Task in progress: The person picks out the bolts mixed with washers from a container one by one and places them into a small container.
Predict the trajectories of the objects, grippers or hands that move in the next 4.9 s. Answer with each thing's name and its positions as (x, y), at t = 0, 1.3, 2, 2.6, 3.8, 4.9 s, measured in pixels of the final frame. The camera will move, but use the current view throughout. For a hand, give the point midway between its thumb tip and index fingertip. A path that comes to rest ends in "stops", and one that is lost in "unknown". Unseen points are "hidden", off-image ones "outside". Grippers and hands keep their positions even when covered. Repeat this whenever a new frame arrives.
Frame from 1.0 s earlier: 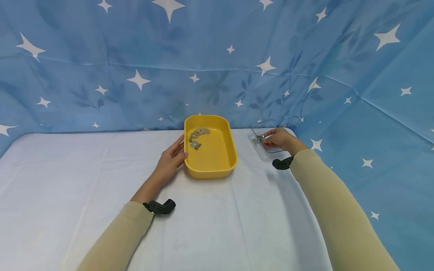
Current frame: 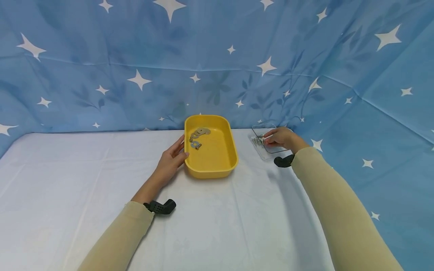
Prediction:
silver metal bolt: (199, 146) (199, 146) (198, 147) (192, 151) (203, 139) (259, 129)
right hand: (268, 139) (221, 131) (203, 144) (196, 149) (201, 142) (257, 129)

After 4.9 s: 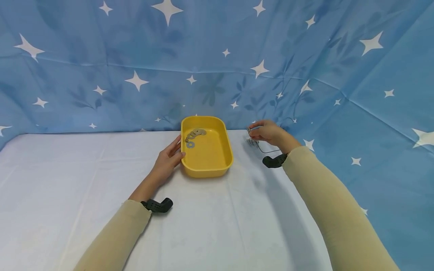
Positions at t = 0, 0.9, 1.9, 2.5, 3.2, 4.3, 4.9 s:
silver metal bolt: (254, 129) (262, 139) (260, 142) (265, 145) stops
right hand: (252, 130) (265, 140) (264, 138) (238, 118) (207, 124) (188, 136) (187, 137)

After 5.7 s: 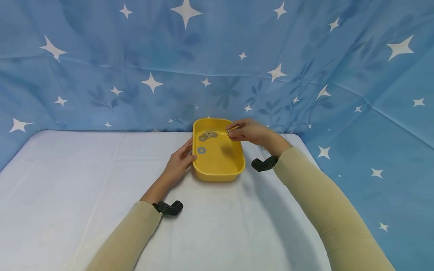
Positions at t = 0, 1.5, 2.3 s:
silver metal bolt: (232, 130) (273, 144) (272, 148)
right hand: (232, 131) (277, 146) (277, 148)

